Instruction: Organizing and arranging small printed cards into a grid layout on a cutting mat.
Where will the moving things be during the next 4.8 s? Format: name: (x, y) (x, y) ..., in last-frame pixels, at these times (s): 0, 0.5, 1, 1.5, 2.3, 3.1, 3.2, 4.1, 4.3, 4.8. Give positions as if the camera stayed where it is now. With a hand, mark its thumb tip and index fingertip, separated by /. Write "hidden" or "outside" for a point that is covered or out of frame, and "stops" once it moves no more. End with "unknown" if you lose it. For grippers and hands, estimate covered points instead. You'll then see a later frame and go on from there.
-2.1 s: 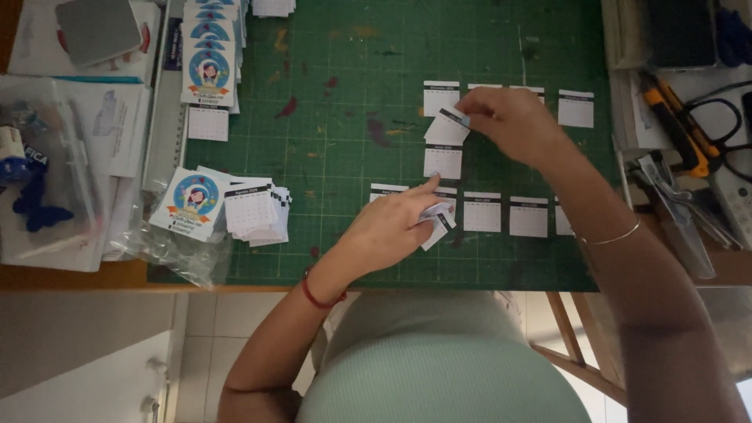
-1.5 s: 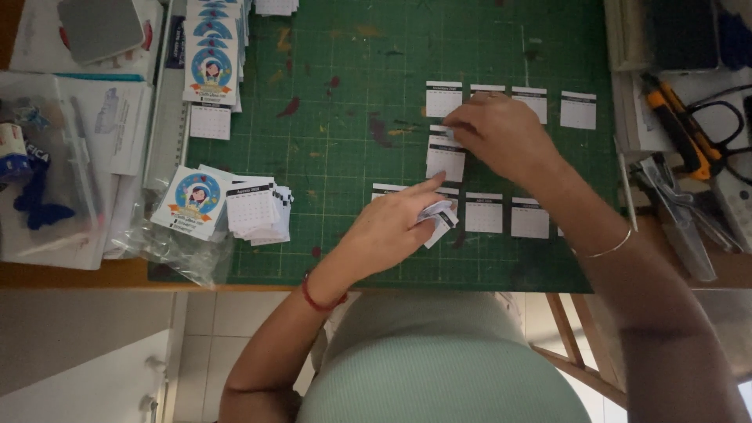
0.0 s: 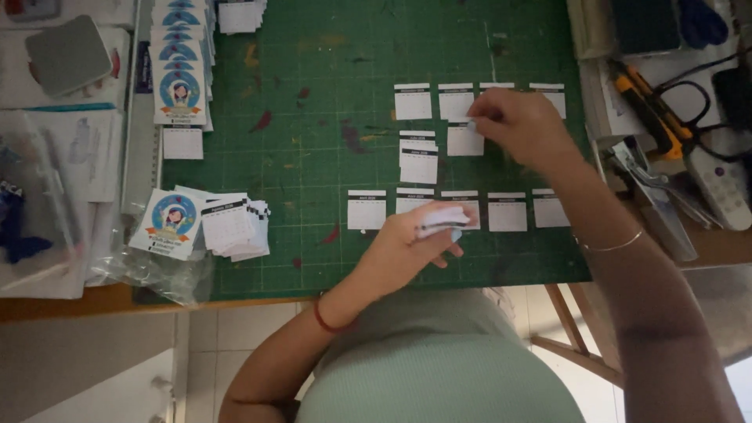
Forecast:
handful of small calendar cards: (443, 220) (416, 212) (421, 214) (431, 218) (421, 220) (429, 216) (427, 217) (432, 218) (431, 219) (411, 220)
small white calendar card: hidden hidden hidden (476, 209) (505, 140) stops
small white calendar card: hidden hidden hidden hidden hidden (497, 196) (546, 161) (548, 142) stops
left hand: (451, 235)/(467, 208) (426, 220)/(441, 185) (438, 223)/(445, 192) (448, 229)/(447, 206) (428, 228)/(430, 200) (453, 226)/(454, 196) (448, 223)/(454, 196) (447, 230)/(450, 203) (443, 232)/(445, 204) (428, 231)/(432, 205)
right hand: (479, 125)/(473, 119) (467, 131)/(469, 125) (455, 172)/(456, 170) (496, 199)/(487, 197) (506, 131)/(511, 119) (518, 186)/(510, 176) (563, 154)/(553, 147) (550, 131)/(563, 108) (526, 150)/(523, 134) (451, 203)/(451, 207)

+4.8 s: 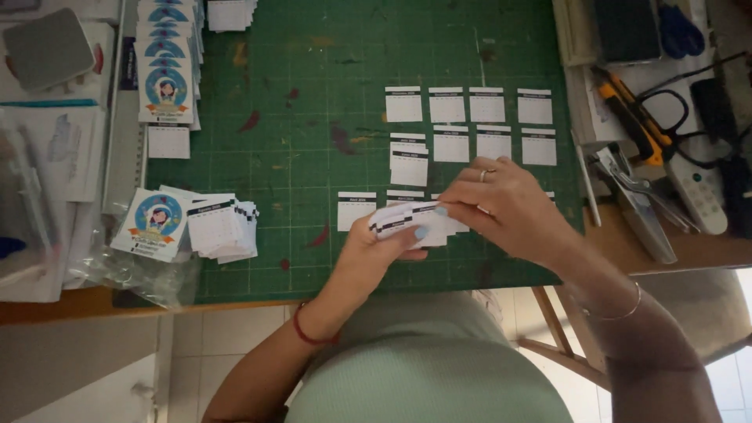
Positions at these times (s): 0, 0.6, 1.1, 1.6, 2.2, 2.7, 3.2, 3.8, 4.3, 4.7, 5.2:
handful of small calendar cards: (403, 222) (385, 219) (354, 212) (328, 209) (282, 224) (302, 213) (322, 204) (314, 208) (315, 208) (316, 208) (304, 215)
small white calendar card: (432, 220) (476, 54) (457, 78) (472, 77) (356, 108) (358, 103) (352, 103) stops
small white calendar card: hidden hidden hidden hidden hidden hidden hidden (345, 196) (345, 155) (358, 136) (343, 169)
left hand: (421, 233)/(424, 208) (400, 226)/(405, 204) (369, 212)/(381, 199) (331, 213)/(344, 187) (282, 233)/(289, 197) (304, 220)/(316, 200) (332, 214)/(335, 188) (337, 215)/(339, 190) (329, 217)/(330, 193) stops
right hand: (444, 205)/(443, 209) (499, 35)/(492, 36) (483, 58)/(470, 56) (501, 51)/(482, 47) (360, 85)/(357, 89) (361, 84)/(360, 84) (341, 158)/(343, 149) (354, 177)/(351, 181) (367, 150)/(358, 153) (379, 128)/(365, 135) (360, 163)/(357, 163)

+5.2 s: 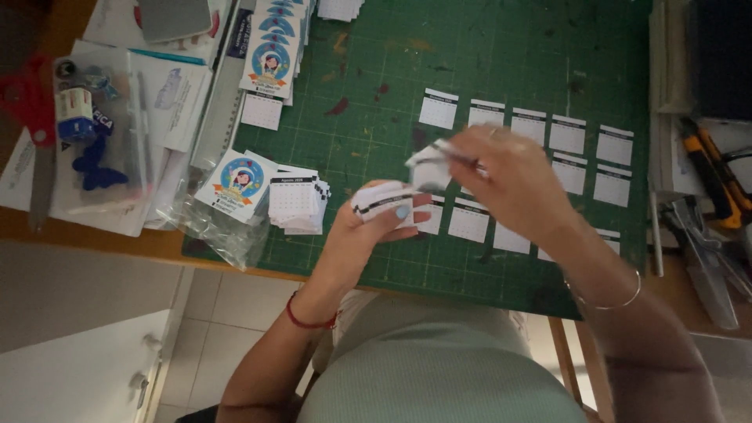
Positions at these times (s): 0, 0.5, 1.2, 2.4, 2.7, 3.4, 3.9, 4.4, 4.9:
handful of small calendar cards: (383, 203) (395, 227) (443, 303) (446, 319) (438, 307) (451, 306) (431, 271) (407, 247) (389, 241)
small white calendar card: hidden hidden hidden hidden hidden hidden hidden (443, 250) (420, 234)
left hand: (408, 214)/(412, 189) (417, 244)/(381, 161) (458, 329)/(477, 300) (458, 344)/(475, 332) (451, 338)/(454, 330) (450, 329)/(467, 322) (450, 290)/(460, 269) (417, 259)/(425, 242) (406, 253)/(412, 234)
right hand: (449, 164)/(444, 163) (414, 226)/(414, 221) (454, 318)/(444, 289) (465, 319)/(428, 303) (452, 306)/(421, 281) (472, 306)/(451, 284) (446, 280)/(462, 261) (462, 242)/(457, 244) (439, 224)/(427, 228)

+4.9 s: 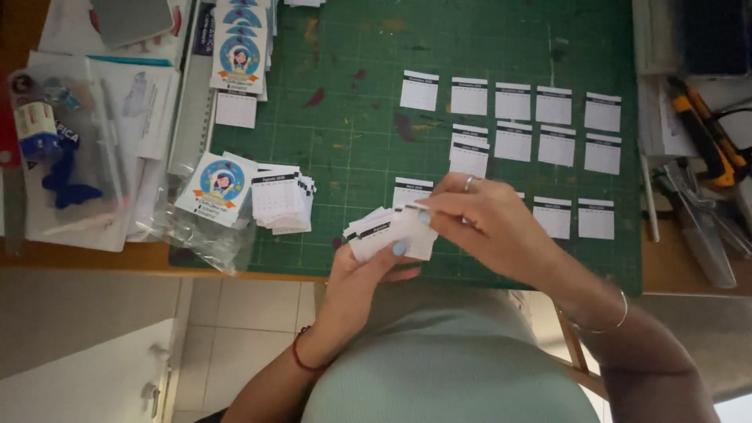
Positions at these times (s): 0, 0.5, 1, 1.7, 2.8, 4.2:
handful of small calendar cards: (383, 235) (378, 232) (367, 232) (370, 230) (376, 225) (440, 241)
small white calendar card: (414, 226) (431, 177) (415, 132) (416, 127) (416, 127) (426, 123)
left hand: (402, 245)/(406, 225) (386, 242)/(389, 224) (374, 241)/(383, 230) (378, 242)/(383, 223) (382, 236)/(388, 216) (449, 251)/(459, 243)
right hand: (432, 214)/(420, 219) (450, 178)/(439, 180) (420, 120)/(424, 122) (418, 119)/(428, 109) (439, 126)/(426, 118) (488, 234)/(484, 234)

